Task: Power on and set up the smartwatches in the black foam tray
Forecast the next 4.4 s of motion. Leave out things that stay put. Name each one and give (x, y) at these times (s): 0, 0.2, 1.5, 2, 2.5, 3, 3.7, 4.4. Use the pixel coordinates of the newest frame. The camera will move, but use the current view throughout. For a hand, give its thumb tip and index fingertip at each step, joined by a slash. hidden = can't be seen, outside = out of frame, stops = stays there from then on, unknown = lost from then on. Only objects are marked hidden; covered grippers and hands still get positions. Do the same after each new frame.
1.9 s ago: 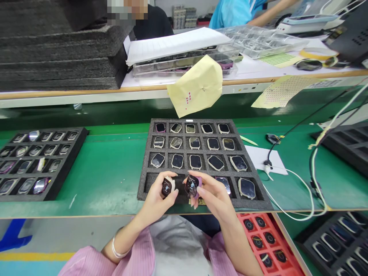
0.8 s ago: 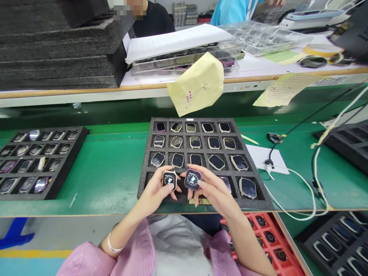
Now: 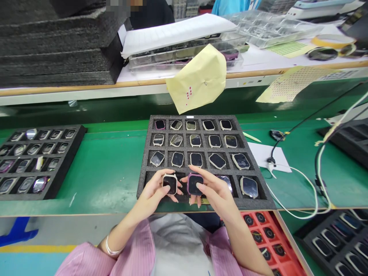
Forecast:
left hand: (171, 185)/(174, 171) (176, 189)/(172, 174) (175, 188)/(175, 178) (176, 190)/(176, 176) (177, 190)/(176, 175) (177, 188)/(175, 174) (176, 187)/(174, 173) (170, 183)/(172, 166)

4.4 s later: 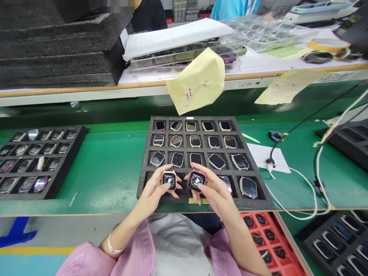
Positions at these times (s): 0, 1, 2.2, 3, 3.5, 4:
silver smartwatch: (169, 180) (165, 184) (153, 180) hidden hidden (154, 182)
purple smartwatch: (197, 180) (190, 184) (182, 186) stops
silver smartwatch: hidden hidden (201, 184) (201, 190) (202, 194) (202, 187)
purple smartwatch: (226, 183) (226, 183) (221, 187) (296, 220) (285, 214) (253, 191)
left hand: (170, 182)/(172, 166) (167, 183)/(169, 169) (161, 186)/(160, 168) unknown
right hand: (198, 183)/(193, 164) (186, 195)/(186, 164) (217, 182)/(219, 178) (255, 206)/(242, 191) (257, 205)/(237, 176) (246, 189)/(236, 173)

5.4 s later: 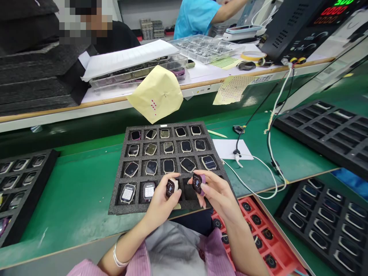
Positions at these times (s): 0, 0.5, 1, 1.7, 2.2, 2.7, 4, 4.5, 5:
right hand: (201, 183)/(195, 171) (202, 183)/(195, 171) (202, 183)/(195, 171) (203, 183)/(195, 172) (202, 182)/(193, 168) (202, 182)/(196, 164) (197, 190)/(191, 174) stops

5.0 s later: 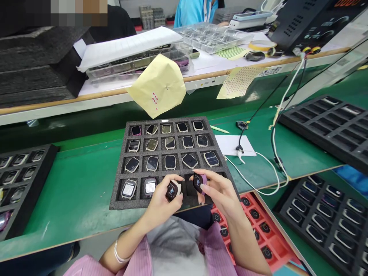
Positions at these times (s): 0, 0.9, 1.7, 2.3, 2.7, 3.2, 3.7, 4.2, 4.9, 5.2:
left hand: (180, 192)/(182, 180) (181, 190)/(180, 176) (181, 189)/(178, 177) (174, 184)/(178, 169) (176, 185)/(179, 171) (182, 192)/(179, 181) stops
right hand: (201, 185)/(195, 170) (201, 185)/(195, 169) (202, 185)/(197, 170) (204, 178)/(196, 164) (203, 178)/(197, 161) (201, 184)/(196, 169) stops

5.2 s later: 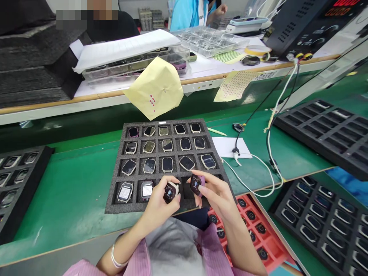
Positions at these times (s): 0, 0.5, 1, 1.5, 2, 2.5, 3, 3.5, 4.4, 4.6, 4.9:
silver smartwatch: hidden hidden hidden hidden hidden hidden hidden (214, 186) (220, 172) (215, 166) (212, 165)
silver smartwatch: (129, 167) (129, 167) (129, 167) (129, 167) (129, 167) (129, 167) (129, 167) (129, 167) (129, 165) (129, 164) (124, 162)
left hand: (177, 195)/(178, 183) (177, 196)/(179, 183) (177, 193)/(176, 180) (181, 194)/(177, 175) (174, 189)/(177, 172) (175, 188)/(178, 173) (177, 186)/(178, 174) (179, 187)/(179, 174) (140, 164)/(136, 163) (132, 163)/(129, 163) (128, 156)/(131, 158)
right hand: (198, 185)/(192, 170) (199, 185)/(194, 169) (201, 186)/(195, 170) (201, 186)/(194, 166) (200, 183)/(193, 165) (196, 183)/(192, 167) (194, 194)/(188, 174) (212, 188)/(209, 177) (227, 168)/(215, 157) (222, 165)/(214, 152) (217, 163)/(210, 152)

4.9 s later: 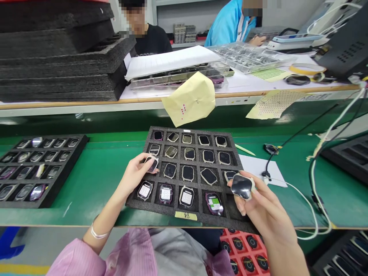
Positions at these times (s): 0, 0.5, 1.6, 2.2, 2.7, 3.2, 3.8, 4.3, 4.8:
silver smartwatch: (242, 186) (227, 177) (225, 180) (225, 180) (224, 180) (225, 180) (226, 182) (221, 180) (216, 184)
silver smartwatch: (151, 163) (165, 162) (171, 168) (169, 166) (169, 166) (169, 165) (166, 165) (179, 167) (181, 173)
left hand: (155, 159)/(155, 161) (173, 167)/(172, 158) (175, 174)/(178, 163) (174, 172)/(176, 161) (173, 172)/(176, 161) (174, 171)/(176, 160) (172, 170)/(173, 159) (179, 175)/(179, 163) (179, 175)/(182, 167)
right hand: (249, 186)/(241, 173) (236, 174)/(226, 162) (231, 180)/(221, 167) (230, 180)/(222, 168) (229, 180)/(221, 168) (230, 180)/(223, 168) (233, 182)/(224, 169) (225, 178)/(218, 170) (218, 184)/(211, 169)

